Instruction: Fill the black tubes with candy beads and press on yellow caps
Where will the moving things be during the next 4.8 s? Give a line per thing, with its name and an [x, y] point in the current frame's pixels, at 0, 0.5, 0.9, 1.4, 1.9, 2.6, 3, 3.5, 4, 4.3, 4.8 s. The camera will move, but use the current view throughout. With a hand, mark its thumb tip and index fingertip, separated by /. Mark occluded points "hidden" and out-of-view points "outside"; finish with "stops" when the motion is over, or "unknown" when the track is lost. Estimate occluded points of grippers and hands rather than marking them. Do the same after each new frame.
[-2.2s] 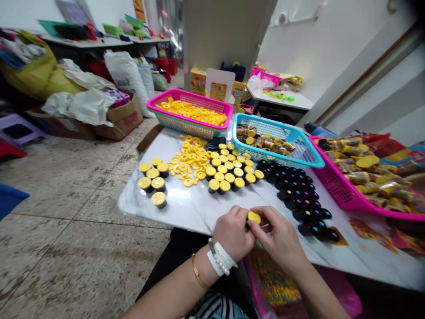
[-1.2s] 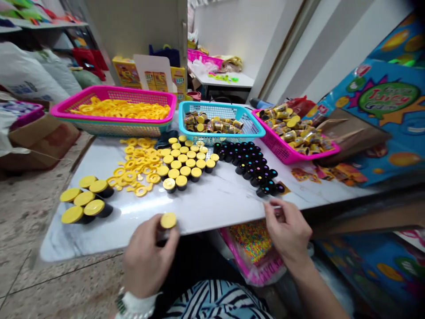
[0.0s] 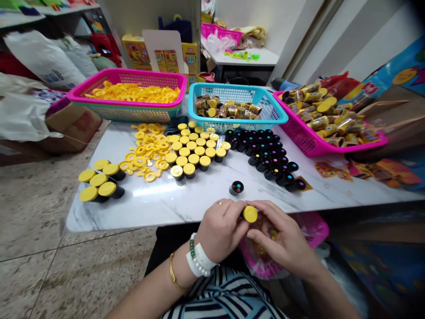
black tube with yellow cap: [250, 214] [261, 198] [220, 167] [214, 162] stops
black tube with blue bead: [236, 188] [236, 189] [225, 199] [215, 198] [215, 197] [217, 194] [217, 194] [221, 195] stops
yellow cap: hidden hidden hidden hidden hidden [216, 241] [231, 203] [221, 193] [222, 194] stops
left hand: [248, 221]/[249, 210] [245, 207]/[237, 190] [229, 204]/[228, 193] [216, 205]/[213, 195] [159, 188]/[154, 181] [212, 240]/[211, 246] [221, 207]/[215, 194] [223, 199]/[223, 193] [223, 191]/[223, 193] [227, 200]/[224, 185] [229, 201]/[229, 190]
right hand: [251, 228]/[248, 209] [258, 203]/[260, 188] [215, 170]/[225, 158] [227, 197]/[229, 188] [213, 203]/[216, 193] [225, 235]/[221, 222] [234, 202]/[232, 202] [221, 187]/[228, 190] [220, 188]/[229, 190] [223, 190]/[228, 191] [238, 191]/[231, 188]

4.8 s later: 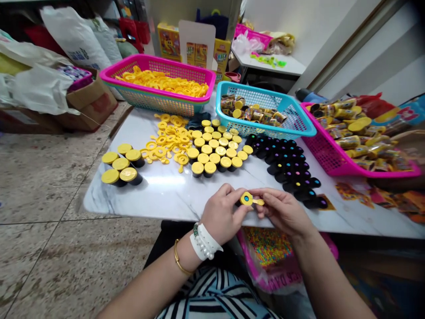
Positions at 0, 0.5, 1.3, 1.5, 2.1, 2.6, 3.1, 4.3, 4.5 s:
black tube with blue bead: [245, 200] [244, 204] [244, 204] [242, 202] [233, 175] stops
yellow cap: [247, 198] [245, 201] [246, 201] [246, 199] [236, 172] stops
bunch of loose yellow caps: [167, 144] [167, 144] [167, 144] [167, 144] [167, 144] [157, 145] [171, 146] [165, 182] [165, 183]
bunch of yellow-capped black tubes: [122, 166] [122, 166] [122, 166] [122, 166] [122, 166] [122, 166] [127, 165] [127, 155] [133, 155]
left hand: [250, 207]/[251, 195] [249, 206]/[251, 199] [250, 207]/[250, 204] [244, 210]/[246, 201] [181, 201]/[181, 182] [135, 192]/[96, 171] [138, 173]/[139, 156] [137, 166]/[137, 150] [146, 172]/[143, 144]
right hand: [262, 199]/[252, 194] [243, 194]/[242, 192] [244, 197]/[244, 190] [241, 204]/[243, 194] [232, 183]/[241, 174] [151, 153]/[152, 144] [142, 162]/[146, 149] [150, 215]/[153, 202] [161, 217]/[150, 200]

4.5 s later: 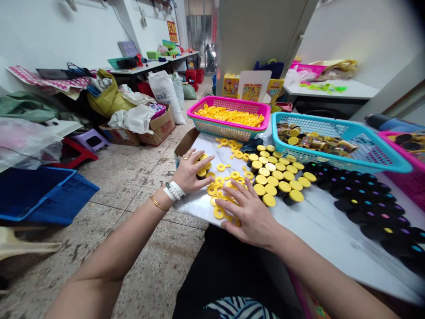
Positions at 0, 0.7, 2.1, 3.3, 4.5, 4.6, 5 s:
black tube with purple bead: outside outside [300, 233] [242, 223] [274, 247] [273, 246] [270, 239]
yellow cap: hidden hidden hidden [254, 214] [274, 237] stops
right hand: [225, 221]/[217, 204] outside [316, 241]/[303, 227] [258, 237]/[250, 221] [271, 227]/[277, 233] [271, 228]/[276, 233] [284, 223]/[274, 230]

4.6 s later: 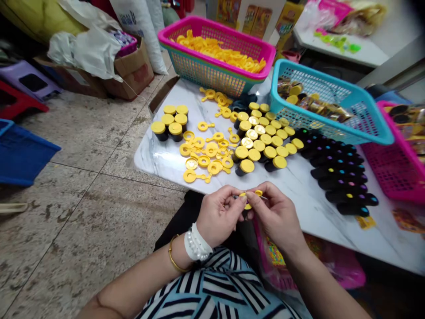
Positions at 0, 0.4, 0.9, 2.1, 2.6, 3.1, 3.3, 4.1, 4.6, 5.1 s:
black tube with purple bead: [246, 212] [243, 205] [242, 206] [264, 170] stops
yellow cap: [246, 201] [247, 201] [246, 203] [269, 166] stops
black tube with blue bead: [355, 210] [355, 210] [355, 210] [355, 210] [355, 210] [355, 210] [347, 206] [285, 198] [290, 201] [296, 209]
yellow cap: hidden hidden hidden [201, 192] [294, 194] [352, 223] [341, 221] [303, 207] [300, 201] [303, 206]
left hand: [248, 200]/[246, 201] [248, 212]/[246, 196] [248, 212]/[244, 198] [197, 206]/[213, 197] [296, 210]/[307, 204] [338, 221]/[339, 206] [348, 222]/[347, 205] [296, 206]/[293, 196] [303, 210]/[297, 199] [303, 194]/[295, 199]
right hand: [247, 196]/[251, 200] [261, 191]/[249, 197] [242, 198]/[246, 198] [244, 228]/[242, 215] [306, 209]/[296, 206] [370, 226]/[363, 211] [359, 223]/[345, 209] [324, 207]/[313, 204] [314, 195]/[312, 201] [313, 194]/[313, 200]

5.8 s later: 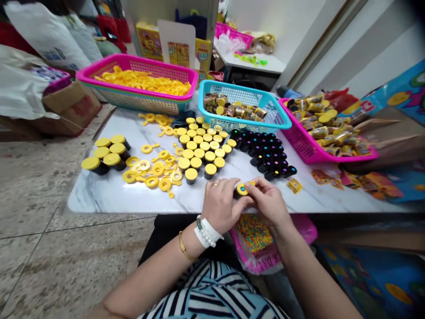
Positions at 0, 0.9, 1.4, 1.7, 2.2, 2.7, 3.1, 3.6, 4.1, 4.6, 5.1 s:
black tube with blue bead: [239, 191] [239, 193] [239, 194] [225, 168] [226, 163] stops
yellow cap: [242, 189] [242, 190] [240, 191] [228, 164] [228, 160] stops
black tube with yellow bead: hidden hidden hidden hidden [271, 173] [253, 180] [243, 182] [243, 182] [244, 187] [241, 192] [240, 192]
yellow cap: hidden hidden hidden hidden [187, 205] [211, 201] [244, 209] [258, 208] [257, 199] [243, 190] [242, 189]
yellow cap: hidden hidden hidden hidden [183, 196] [194, 196] stops
left hand: [246, 192]/[240, 184] [243, 196]/[241, 190] [244, 199]/[238, 192] [196, 211]/[194, 193] [186, 221]/[193, 215] [205, 216]/[211, 212] [231, 217]/[242, 214] [256, 208]/[263, 201] [248, 193]/[245, 183] [249, 196]/[239, 190] [246, 191]/[247, 196]
right hand: [244, 183]/[248, 188] [241, 188]/[243, 187] [236, 192]/[241, 189] [223, 164]/[229, 165] [272, 177]/[284, 172] [254, 181]/[258, 176] [251, 205]/[249, 193] [253, 214]/[252, 215] [259, 195]/[259, 197] [243, 182]/[246, 187] [244, 182]/[250, 189]

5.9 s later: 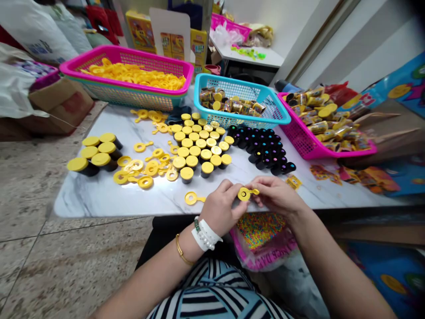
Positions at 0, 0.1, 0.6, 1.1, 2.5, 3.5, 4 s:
black tube with yellow bead: [242, 196] [242, 195] [243, 195] [241, 195] [219, 177] stops
yellow cap: [244, 194] [244, 193] [245, 193] [245, 192] [221, 174] stops
yellow cap: [191, 198] [191, 198] [191, 198] [191, 198] [263, 195] [269, 185] [249, 192]
left hand: [246, 200]/[247, 191] [246, 199]/[246, 192] [246, 198]/[244, 196] [245, 200]/[240, 196] [256, 195]/[264, 191] [251, 191]/[251, 189] [249, 197]/[246, 189]
right hand: [251, 187]/[249, 191] [250, 186]/[248, 188] [241, 189]/[245, 187] [240, 189]/[242, 189] [266, 204]/[264, 197] [275, 188]/[267, 187] [255, 189]/[248, 187]

